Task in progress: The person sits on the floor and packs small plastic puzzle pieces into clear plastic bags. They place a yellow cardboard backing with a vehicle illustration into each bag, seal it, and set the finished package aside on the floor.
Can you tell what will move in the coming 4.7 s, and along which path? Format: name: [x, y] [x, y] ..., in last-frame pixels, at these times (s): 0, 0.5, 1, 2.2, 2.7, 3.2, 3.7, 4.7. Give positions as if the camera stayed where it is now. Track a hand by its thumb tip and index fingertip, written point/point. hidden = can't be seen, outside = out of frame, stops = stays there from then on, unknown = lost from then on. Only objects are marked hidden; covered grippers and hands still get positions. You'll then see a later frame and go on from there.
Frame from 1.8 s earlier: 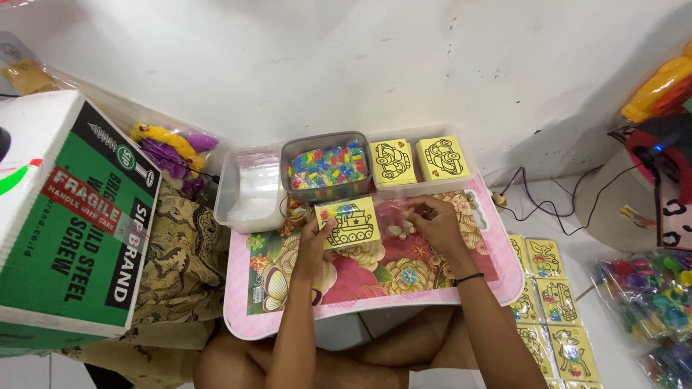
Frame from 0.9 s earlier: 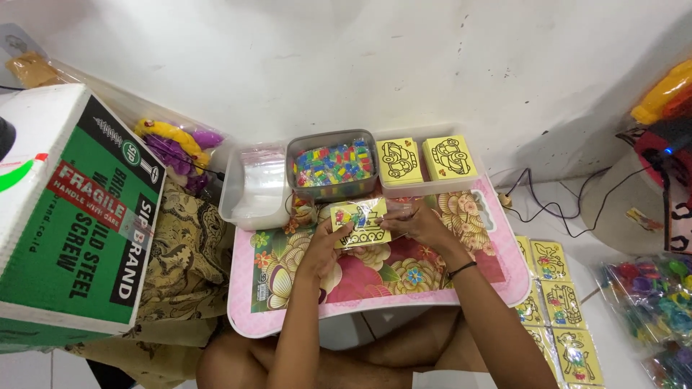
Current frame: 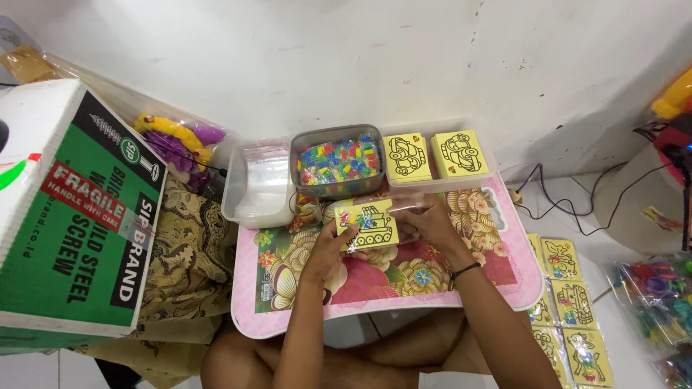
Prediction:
right hand: [391, 210]/[396, 210] [384, 220]/[384, 214] [384, 221]/[384, 205] [386, 215]/[388, 212] [381, 222]/[382, 214] [381, 224]/[381, 218] [381, 237]/[377, 228] [391, 221]/[387, 227]

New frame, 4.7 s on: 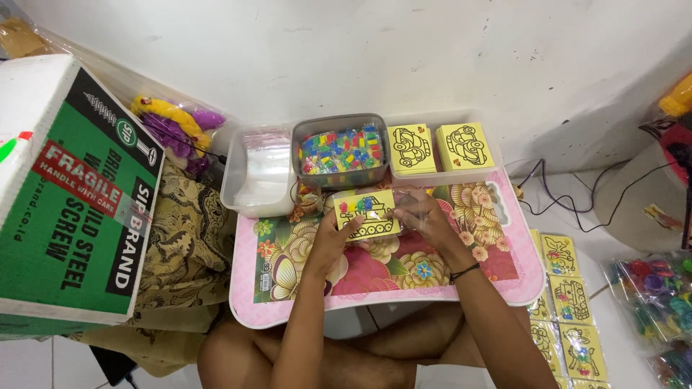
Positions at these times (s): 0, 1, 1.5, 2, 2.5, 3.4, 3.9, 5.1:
yellow tank picture card in a clear bag with colored pieces: [367, 215] [366, 214] [356, 204] [376, 213] [388, 230] [380, 223] [376, 221] [375, 221]
left hand: [357, 219]/[356, 211] [355, 217]/[354, 211] [349, 207]/[348, 205] [381, 223]/[373, 219] [367, 215]/[352, 188] [379, 235]/[359, 183] [378, 226]/[356, 182] [377, 228]/[357, 182]
right hand: [394, 214]/[390, 220] [413, 203]/[412, 216] [420, 205]/[414, 223] [396, 207]/[396, 195] [398, 213]/[393, 205] [396, 211]/[389, 190] [395, 233]/[382, 192] [388, 240]/[375, 191]

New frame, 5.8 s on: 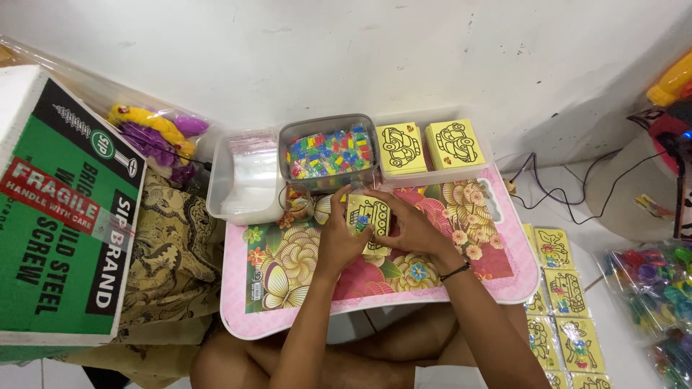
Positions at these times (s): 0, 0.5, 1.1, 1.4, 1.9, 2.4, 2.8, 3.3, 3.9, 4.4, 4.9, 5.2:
yellow tank picture card in a clear bag with colored pieces: [368, 224] [369, 226] [374, 229] [376, 236] [377, 232] [375, 232] [374, 233] [374, 233] [369, 227] [371, 227] stops
left hand: [373, 229]/[348, 185] [376, 229]/[349, 186] [353, 213]/[335, 189] [349, 211]/[335, 197] [351, 213]/[345, 198] [351, 209]/[355, 202] [348, 207]/[352, 210] [344, 206]/[353, 213] [344, 208]/[345, 205] [345, 208]/[346, 205] [347, 208]/[348, 205] [350, 210]/[352, 206]
right hand: [375, 244]/[366, 194] [385, 233]/[371, 186] [389, 211]/[389, 172] [389, 218]/[381, 186] [390, 214]/[385, 181] [387, 211]/[383, 198] [392, 206]/[386, 198] [390, 205]/[389, 204] [391, 224]/[386, 183] [387, 222]/[385, 181] [388, 212]/[388, 178] [388, 211]/[389, 177]

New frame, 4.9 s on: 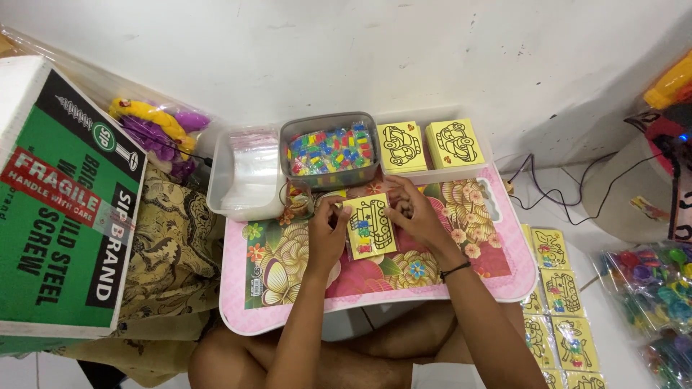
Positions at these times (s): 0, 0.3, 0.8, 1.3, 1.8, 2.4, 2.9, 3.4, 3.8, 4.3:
left hand: [345, 205]/[347, 201] [348, 206]/[351, 202] [345, 206]/[350, 200] [350, 211]/[355, 201] [345, 210]/[345, 193] [345, 216]/[350, 202] [358, 213]/[360, 197] [354, 208]/[355, 194] [352, 207]/[353, 194] [357, 211]/[356, 198]
right hand: [386, 210]/[387, 176] [386, 209]/[388, 175] [387, 206]/[389, 176] [388, 205]/[387, 180] [387, 202]/[388, 179] [386, 209]/[382, 196] stops

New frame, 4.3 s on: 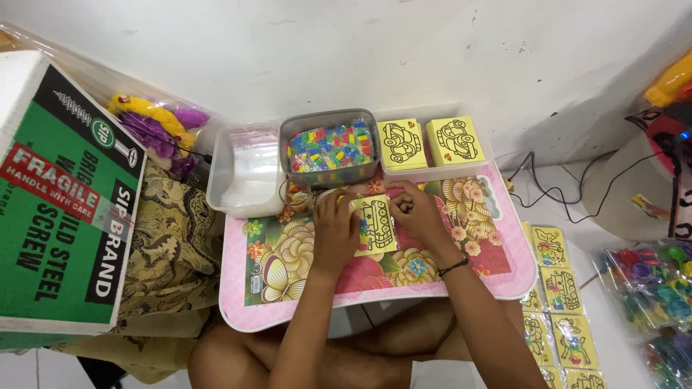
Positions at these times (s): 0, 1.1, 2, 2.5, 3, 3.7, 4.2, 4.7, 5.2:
left hand: [359, 210]/[357, 197] [372, 218]/[366, 199] [359, 218]/[360, 200] [361, 216]/[358, 197] [360, 217]/[359, 194] [354, 209]/[343, 193] [355, 213]/[342, 194] [360, 222]/[349, 187] [365, 220]/[349, 184]
right hand: [393, 208]/[385, 190] [379, 210]/[375, 203] [372, 227]/[366, 203] [370, 226]/[362, 198] [369, 225]/[364, 198] [369, 228]/[364, 198] [380, 212]/[376, 181] [382, 220]/[385, 176] [385, 215]/[392, 174]

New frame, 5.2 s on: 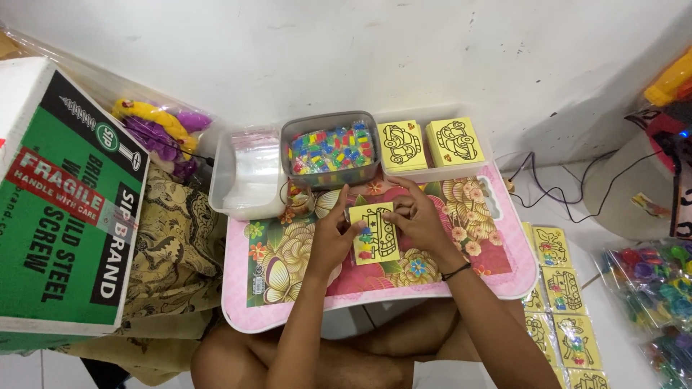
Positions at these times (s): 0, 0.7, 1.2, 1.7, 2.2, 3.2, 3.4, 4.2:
yellow tank picture card in a clear bag with colored pieces: [374, 232] [376, 231] [385, 216] [449, 240] [619, 294] outside stops
left hand: [364, 222]/[347, 186] [352, 211]/[347, 184] [345, 214]/[342, 193] [353, 220]/[361, 221] [358, 224]/[360, 223] [342, 223]/[343, 222] stops
right hand: [384, 216]/[391, 176] [390, 204]/[391, 176] [400, 206]/[405, 178] [466, 234]/[470, 204] [651, 300]/[662, 282] [554, 344]/[555, 339] [550, 342]/[555, 339] [513, 344]/[525, 326]

